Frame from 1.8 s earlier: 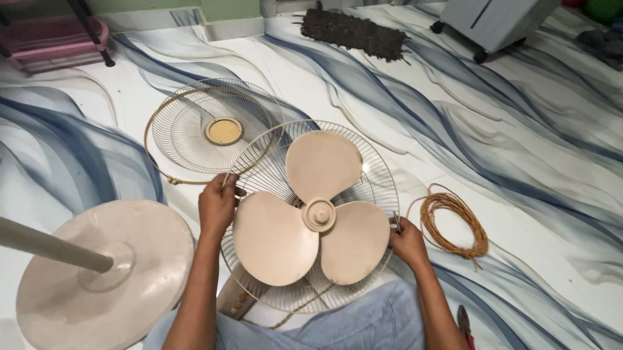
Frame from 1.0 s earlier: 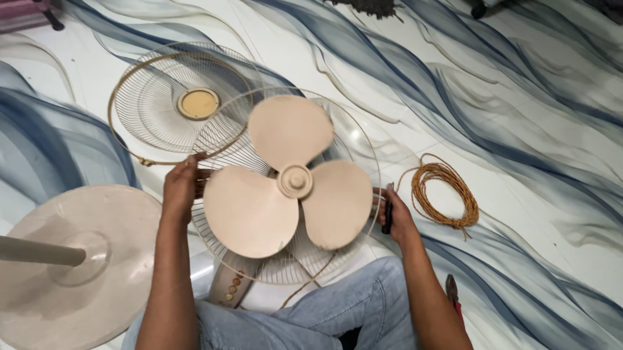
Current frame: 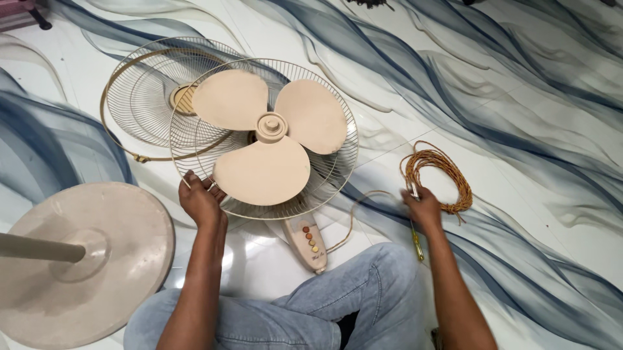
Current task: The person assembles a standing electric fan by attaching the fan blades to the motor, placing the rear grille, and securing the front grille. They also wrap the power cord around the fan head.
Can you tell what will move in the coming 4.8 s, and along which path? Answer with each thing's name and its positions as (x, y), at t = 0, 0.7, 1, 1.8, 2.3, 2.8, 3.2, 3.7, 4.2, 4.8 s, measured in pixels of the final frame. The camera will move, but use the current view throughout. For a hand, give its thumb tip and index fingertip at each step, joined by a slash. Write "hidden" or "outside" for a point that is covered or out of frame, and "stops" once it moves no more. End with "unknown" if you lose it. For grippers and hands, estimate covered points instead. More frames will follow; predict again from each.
beige fan head with blades and rear grille: (270, 136) (267, 181) (272, 196) (274, 207) (279, 196) stops
black-handled screwdriver: (415, 192) (357, 190) (365, 197) (364, 201) (429, 248) (439, 275) (427, 285) stops
striped cloth rag: hidden hidden hidden hidden hidden outside (459, 347) (490, 346) (409, 321) (328, 258)
left hand: (191, 175)/(192, 170) (257, 256)/(257, 247) (258, 265)/(260, 260) (276, 263)/(268, 268) (337, 256)/(337, 248) (401, 228)/(394, 218) (444, 259)/(446, 250) (472, 341)/(458, 319) (383, 279)/(396, 281) (319, 251)/(331, 238)
right hand: (402, 190)/(407, 193) (350, 194)/(354, 180) (355, 198)/(355, 194) (356, 202)/(360, 194) (423, 235)/(430, 228) (435, 279)/(435, 267) outside/(472, 343) outside/(482, 347) (419, 328)/(428, 323) (327, 258)/(323, 242)

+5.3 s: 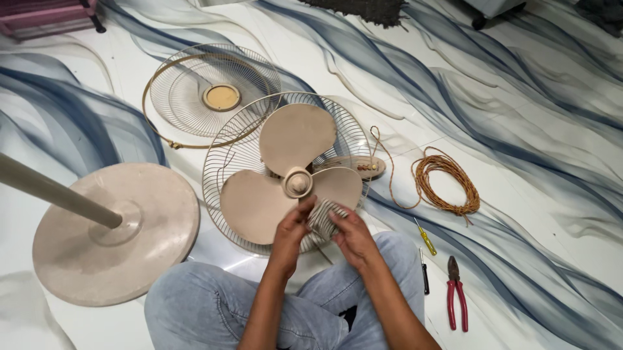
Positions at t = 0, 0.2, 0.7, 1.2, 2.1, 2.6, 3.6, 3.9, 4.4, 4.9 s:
striped cloth rag: (326, 219) (328, 198) (323, 197) (316, 231) (227, 198) (269, 248) (312, 232) (343, 214) (350, 199) (355, 198)
left hand: (304, 228)/(312, 204) (259, 202)/(308, 192) (268, 210)/(292, 186) (238, 180)/(206, 169) (227, 200)/(233, 202) (225, 197)/(232, 196) (233, 199)/(227, 183) (252, 185)/(249, 164) (256, 196)/(255, 181) (244, 173)/(243, 172)
right hand: (332, 211)/(325, 200) (328, 211)/(324, 193) (337, 202)/(327, 177) (322, 229)/(318, 217) (241, 203)/(227, 188) (279, 250)/(265, 248) (319, 228)/(312, 220) (347, 212)/(341, 205) (347, 183)/(352, 178) (354, 185)/(355, 182)

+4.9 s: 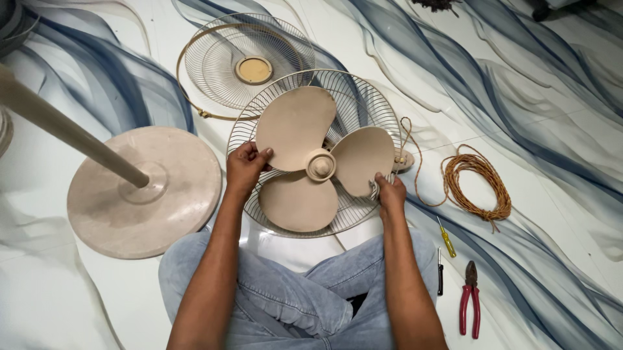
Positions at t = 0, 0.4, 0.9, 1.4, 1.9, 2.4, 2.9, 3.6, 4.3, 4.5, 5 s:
striped cloth rag: (378, 188) (400, 172) (319, 104) (258, 149) (349, 181) (338, 130) (368, 164) (412, 166) (253, 110) (300, 77) (402, 157)
left hand: (268, 151)/(268, 150) (270, 157)/(269, 150) (255, 151)/(261, 132) (243, 147)/(258, 137) (259, 158)/(264, 136) (257, 142)/(258, 133) (255, 146)/(255, 135) (237, 140)/(221, 127) (245, 125)/(244, 117) (245, 124)/(245, 117) (236, 125)/(237, 120)
right hand: (378, 174)/(379, 172) (397, 168)/(401, 164) (319, 121)/(321, 90) (270, 166)/(249, 140) (358, 191)/(348, 168) (338, 144)/(330, 131) (369, 173)/(372, 159) (420, 166)/(423, 155) (262, 106)/(243, 102) (313, 77)/(294, 67) (397, 157)/(401, 155)

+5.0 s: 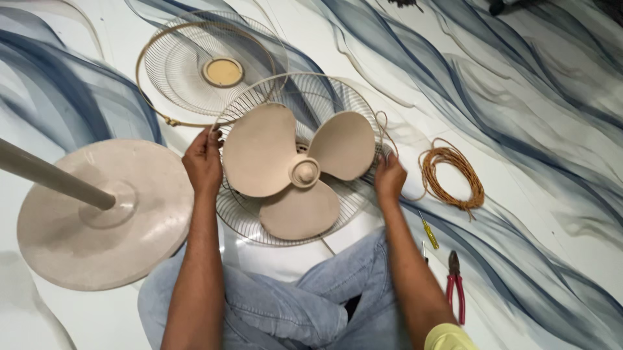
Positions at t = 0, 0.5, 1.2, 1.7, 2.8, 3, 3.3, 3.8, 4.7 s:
beige fan head with blades and rear grille: (303, 167) (298, 155) (288, 168) (288, 170) (267, 128) (271, 130) (273, 129) (278, 133) (270, 130)
striped cloth rag: (386, 156) (375, 165) (361, 115) (367, 173) (369, 181) (368, 161) (359, 145) (335, 197) (350, 165)
left hand: (214, 131)/(214, 126) (202, 136)/(205, 132) (195, 136)/(202, 147) (195, 138)/(202, 148) (181, 165)/(197, 168) (184, 162)/(199, 166) (184, 162)/(202, 163) (189, 161)/(207, 161) (176, 154)/(192, 152)
right hand: (380, 156)/(384, 153) (373, 165)/(380, 163) (364, 122)/(367, 110) (370, 174)/(371, 178) (391, 167)/(381, 167) (391, 148)/(382, 146) (353, 150)/(358, 143) (340, 190)/(342, 193) (351, 160)/(356, 166)

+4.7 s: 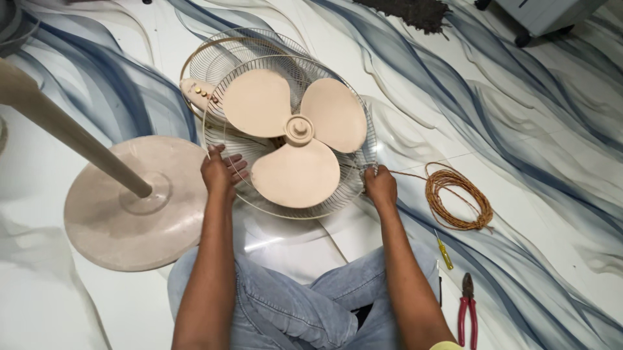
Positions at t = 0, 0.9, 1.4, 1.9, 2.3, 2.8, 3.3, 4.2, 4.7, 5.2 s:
beige fan head with blades and rear grille: (296, 133) (324, 152) (324, 152) (328, 153) (328, 152) (333, 157) (323, 163) (345, 175) (378, 159) (312, 153)
striped cloth rag: (369, 173) (398, 202) (334, 276) (375, 164) (396, 183) (378, 186) (387, 201) (391, 212) (389, 207) (387, 202)
left hand: (210, 148)/(224, 147) (266, 192)/(273, 191) (257, 200)/(268, 195) (257, 197)/(268, 193) (257, 196)/(271, 191) (260, 194)/(272, 188) (268, 182)/(270, 166) (333, 121)/(349, 107) (356, 147)/(383, 139) (251, 138)/(250, 116)
right hand: (370, 168)/(375, 175) (397, 193)/(397, 197) (340, 283)/(334, 276) (371, 175)/(382, 157) (393, 187)/(387, 182) (378, 197)/(382, 182) (388, 201)/(384, 198) (405, 203)/(392, 202) (410, 199)/(403, 191) (381, 209)/(375, 203)

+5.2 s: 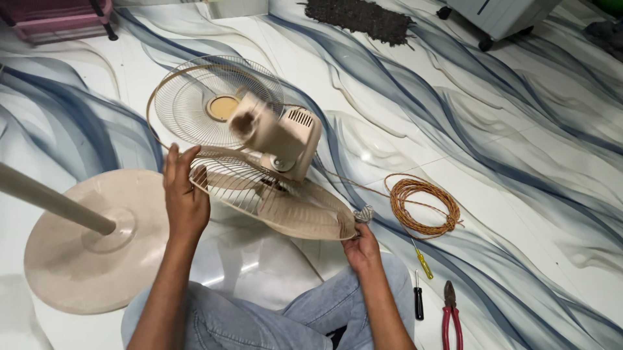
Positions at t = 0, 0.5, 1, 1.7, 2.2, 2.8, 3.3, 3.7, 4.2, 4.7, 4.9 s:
beige fan head with blades and rear grille: (275, 175) (289, 198) (286, 195) (279, 188) (271, 194) (282, 193) (284, 189) (285, 185) (295, 180) stops
striped cloth rag: (362, 215) (364, 223) (367, 205) (314, 198) (283, 215) (340, 207) (346, 192) (350, 201) (350, 200) (352, 204) (361, 229)
coiled orange power cord: (424, 205) (424, 205) (424, 205) (424, 205) (424, 205) (424, 205) (424, 205) (416, 195) (424, 199) (411, 205) (405, 210)
left hand: (202, 168)/(198, 147) (193, 198)/(204, 200) (247, 203)/(244, 214) (239, 200)/(241, 219) (254, 224)/(259, 236) (250, 225)/(252, 219) (222, 207)/(221, 195) (206, 166)/(205, 163) (289, 129)/(290, 123) (328, 211)/(312, 177) (287, 223)/(273, 221)
right hand: (357, 223)/(350, 217) (359, 221)/(356, 217) (360, 206)/(366, 205) (314, 212)/(316, 196) (276, 231)/(264, 211) (334, 212)/(343, 196) (343, 201)/(355, 182) (344, 204)/(355, 190) (344, 208)/(347, 194) (345, 202)/(355, 193) (356, 226)/(361, 226)

